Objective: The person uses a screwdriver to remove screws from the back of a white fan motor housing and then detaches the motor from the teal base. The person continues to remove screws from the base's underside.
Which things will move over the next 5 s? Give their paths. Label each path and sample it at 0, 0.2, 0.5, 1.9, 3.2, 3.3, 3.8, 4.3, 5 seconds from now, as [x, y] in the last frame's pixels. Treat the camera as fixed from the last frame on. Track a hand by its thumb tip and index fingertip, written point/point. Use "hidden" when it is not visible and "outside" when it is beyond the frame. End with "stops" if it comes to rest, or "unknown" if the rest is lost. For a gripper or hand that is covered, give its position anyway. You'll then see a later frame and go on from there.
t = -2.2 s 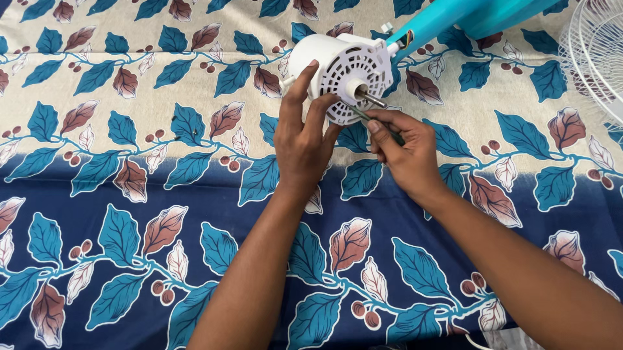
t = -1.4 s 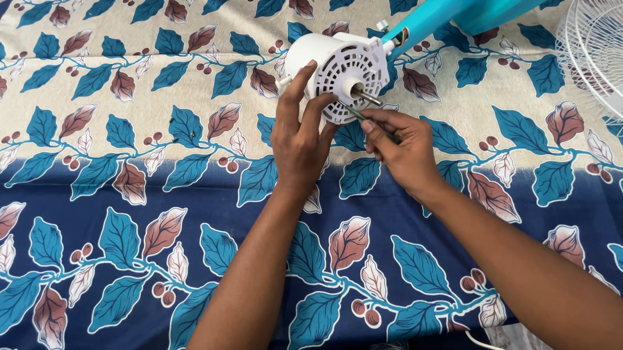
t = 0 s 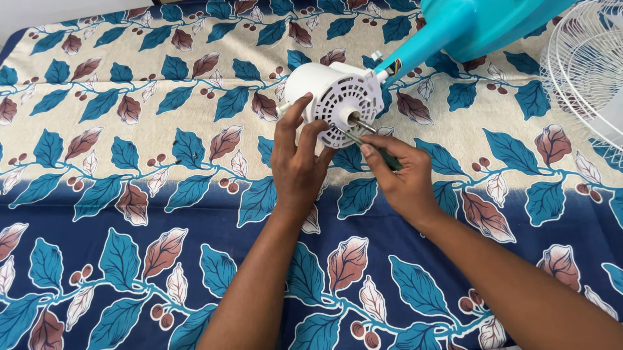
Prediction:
green-handled screwdriver: [375, 150] [375, 149] [374, 149] [373, 150] [371, 144] [371, 144] [360, 144] [355, 150] [369, 147]
right hand: [365, 151]/[360, 139] [366, 150]/[360, 139] [365, 150]/[360, 140] [364, 151]/[359, 138] [366, 146]/[355, 139] [365, 145]/[356, 137] [363, 145]/[352, 153] [358, 149]/[347, 154] [363, 147]/[359, 140]

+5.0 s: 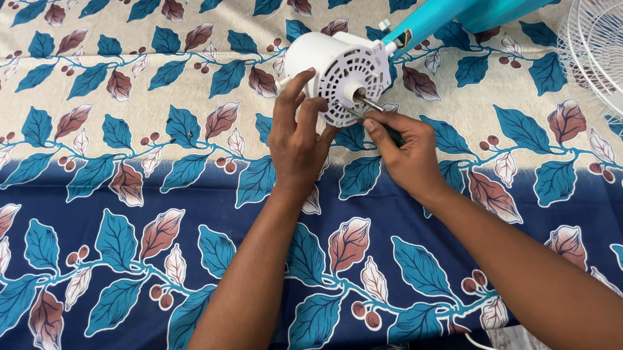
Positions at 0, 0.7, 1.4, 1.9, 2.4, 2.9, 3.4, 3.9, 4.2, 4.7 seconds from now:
teal table fan with white motor housing: [419, 25] [419, 25] [419, 26] [419, 25] [422, 26] [421, 28] [421, 30] [422, 32] [423, 34] [420, 45]
left hand: [341, 121]/[324, 106] [342, 121]/[325, 105] [341, 123]/[324, 107] [342, 121]/[325, 106] [342, 124]/[331, 104] [342, 121]/[330, 104] [344, 123]/[329, 103] [342, 126]/[333, 103] [341, 121]/[337, 95] [320, 122]/[347, 75]
right hand: [368, 124]/[364, 117] [371, 122]/[357, 131] [365, 130]/[362, 122] [372, 125]/[371, 116] [370, 128]/[369, 117] [367, 132]/[367, 111] [363, 139]/[363, 121] [366, 131]/[363, 118] [371, 129]/[369, 117] [361, 138]/[370, 126]

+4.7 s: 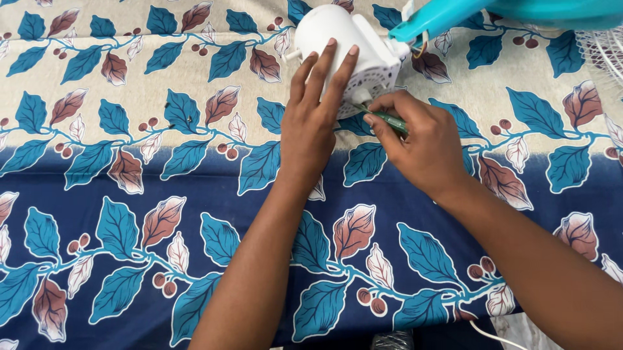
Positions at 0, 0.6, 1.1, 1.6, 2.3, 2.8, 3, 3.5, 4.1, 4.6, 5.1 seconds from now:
teal table fan with white motor housing: [430, 19] [433, 20] [434, 20] [433, 19] [435, 18] [433, 20] [434, 23] [435, 24] [432, 27] [440, 26] [444, 14]
green-handled screwdriver: [382, 118] [388, 111] [383, 110] [384, 109] [387, 114] [372, 108] [371, 110] [391, 109] [395, 97] stops
left hand: [323, 103]/[352, 52] [309, 110]/[332, 51] [309, 111]/[330, 51] [310, 109]/[330, 51] [309, 108]/[331, 51] [310, 108]/[332, 51] [310, 109]/[332, 53] [312, 110]/[333, 53] [345, 105]/[339, 105] [343, 112]/[338, 113] [334, 117]/[336, 112]
right hand: [367, 120]/[376, 107] [372, 111]/[371, 103] [371, 113]/[374, 106] [371, 111]/[374, 104] [370, 114]/[371, 109] [367, 114]/[373, 105] [365, 116]/[372, 110] [378, 107]/[375, 104] [399, 84]/[392, 89] stops

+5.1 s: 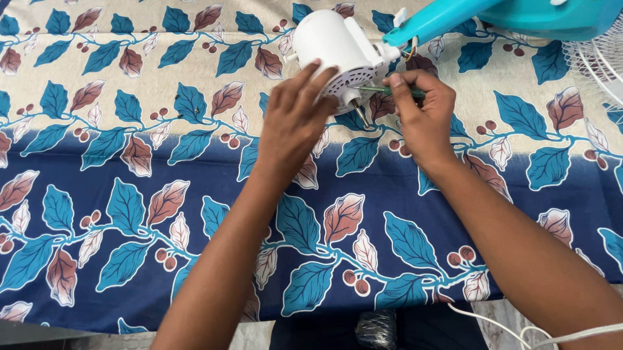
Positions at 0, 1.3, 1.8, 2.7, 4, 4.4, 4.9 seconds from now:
teal table fan with white motor housing: [425, 23] [425, 23] [425, 23] [436, 9] [406, 16] [383, 21] [383, 40]
green-handled screwdriver: [387, 90] [389, 84] [461, 35] [456, 48] hidden hidden hidden
left hand: [329, 109]/[331, 104] [193, 90]/[166, 32] [274, 91]/[255, 25] [375, 124]/[328, 36] [346, 98]/[280, 41] [328, 102]/[245, 38] [304, 106]/[275, 42]
right hand: [392, 78]/[384, 85] [393, 71]/[384, 79] [487, 31]/[468, 35] [444, 50]/[438, 65] [422, 40]/[412, 14] [402, 44]/[399, 15] [383, 68]/[377, 24]

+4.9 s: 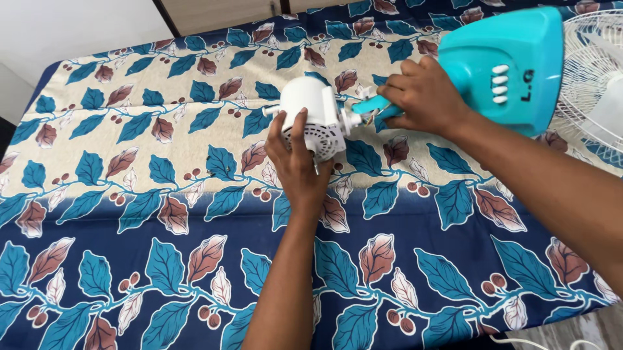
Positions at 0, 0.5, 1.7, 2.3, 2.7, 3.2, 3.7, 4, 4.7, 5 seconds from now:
teal table fan with white motor housing: [386, 103] [393, 107] [390, 74] [397, 81] [397, 77] [388, 80] stops
green-handled screwdriver: hidden hidden hidden hidden [446, 116] [463, 90] [460, 88] [490, 72] [474, 51] [470, 52]
left hand: [325, 161]/[303, 113] [327, 128]/[256, 140] [394, 182]/[371, 121] [427, 82]/[385, 64] [429, 85]/[416, 66] [413, 99]/[405, 79] [415, 100]/[399, 88] [417, 99]/[402, 86] stops
right hand: [389, 125]/[381, 92] [379, 114]/[401, 91] [367, 78]/[407, 60] [492, 90]/[458, 97] [460, 104]/[435, 104] [454, 93]/[455, 69] [452, 92]/[452, 80] [487, 71]/[479, 61] [465, 54]/[457, 43] [459, 59]/[452, 46]

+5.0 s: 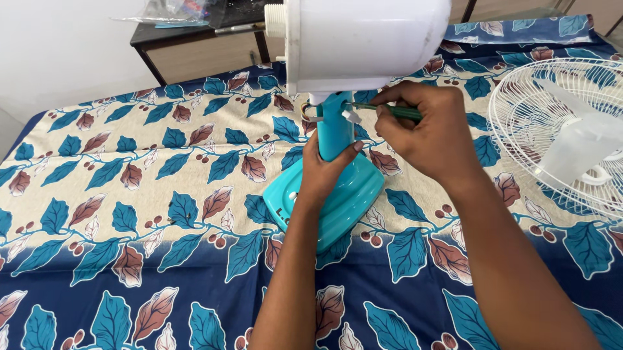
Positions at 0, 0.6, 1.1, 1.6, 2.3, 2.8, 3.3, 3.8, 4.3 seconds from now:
green-handled screwdriver: [391, 110] [360, 111] [356, 111] [360, 117] [363, 109] [364, 112] [384, 119] [365, 114] [363, 115]
left hand: [359, 145]/[349, 131] [354, 125]/[332, 105] [352, 126]/[325, 99] [354, 125]/[321, 96] [356, 125]/[331, 102] [357, 124]/[329, 102] [233, 114]/[213, 67] [205, 102]/[200, 45] [220, 100]/[204, 45]
right hand: [382, 115]/[377, 103] [364, 117]/[365, 112] [362, 125]/[366, 106] [370, 121]/[370, 143] [378, 113]/[390, 130] [372, 121]/[372, 119] [379, 126]/[379, 126] [379, 132]/[374, 115] [374, 129]/[373, 115]

